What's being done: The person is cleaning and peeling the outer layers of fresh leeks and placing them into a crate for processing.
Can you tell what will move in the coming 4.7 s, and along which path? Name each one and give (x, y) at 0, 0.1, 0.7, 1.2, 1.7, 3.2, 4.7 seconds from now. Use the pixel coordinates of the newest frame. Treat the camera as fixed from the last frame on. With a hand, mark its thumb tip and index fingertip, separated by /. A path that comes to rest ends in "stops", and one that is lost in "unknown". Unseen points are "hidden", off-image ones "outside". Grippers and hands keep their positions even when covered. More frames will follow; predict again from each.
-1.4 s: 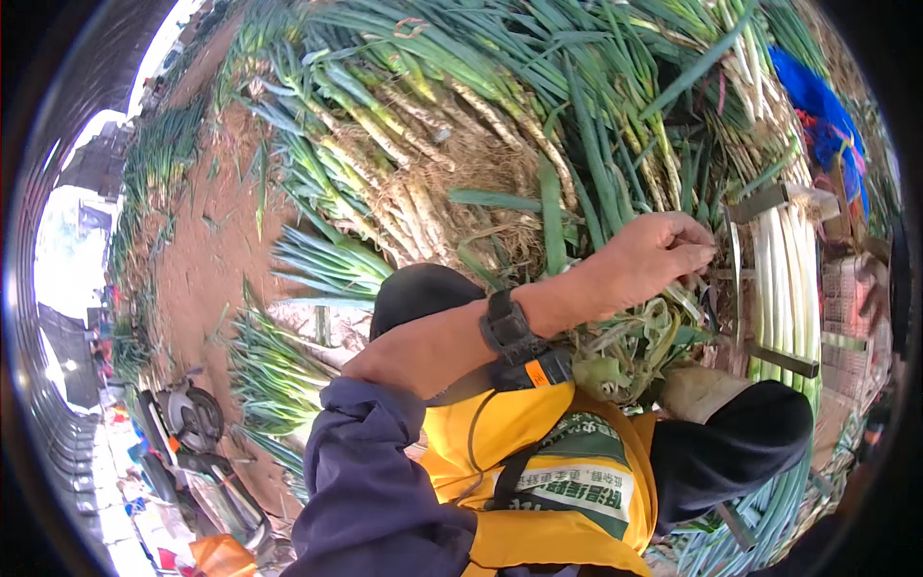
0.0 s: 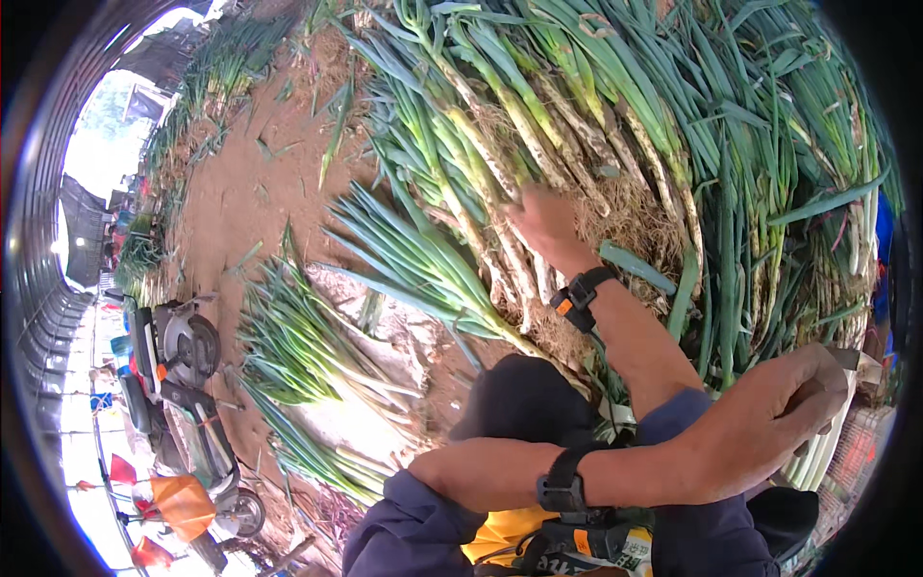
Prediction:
long leek with green leaves: (464, 98) (465, 97) (562, 198) (669, 244) (774, 288) (842, 399) (806, 362)
left hand: (833, 394)/(831, 392) (832, 387)/(830, 383) (816, 323)/(812, 331) (690, 178)/(683, 168) (705, 137)/(706, 134) (842, 255)/(836, 202) (829, 231)/(833, 208)
right hand: (504, 203)/(520, 192) (508, 198)/(521, 194) (664, 320)/(668, 289) (742, 307)/(722, 289) (747, 433)/(744, 414) (816, 323)/(820, 310) (804, 300)/(798, 282)

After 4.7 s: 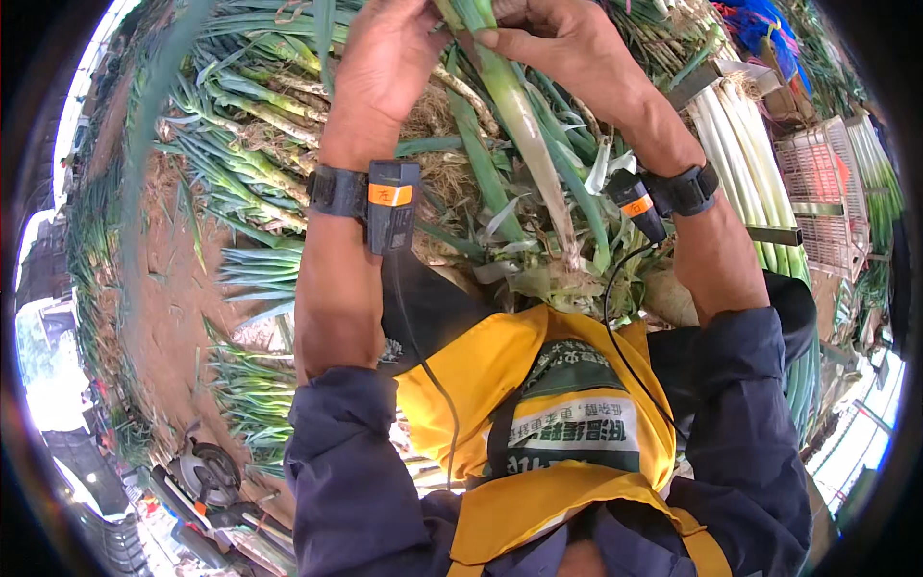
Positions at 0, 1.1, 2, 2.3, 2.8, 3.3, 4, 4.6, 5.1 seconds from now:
long leek with green leaves: (493, 65) (375, 47) (456, 54) (431, 47) (338, 55) (313, 86) (321, 109) (380, 35) (491, 34)
white outer leek skin: hidden hidden hidden hidden (538, 208) (513, 190) (543, 192) (640, 162) hidden
left hand: outside (354, 2)/outside outside outside (280, 5)/outside (239, 47)/(224, 45) (239, 94)/(261, 81) (295, 55)/(305, 50) (433, 25)/(480, 34)
right hand: (491, 36)/(493, 32) (587, 232)/(594, 220) (488, 61)/(493, 62) (502, 106)/(512, 115) (592, 266)/(592, 260) (542, 212)/(547, 204) (560, 230)/(552, 214) (635, 213)/(632, 188) (533, 17)/(512, 33)

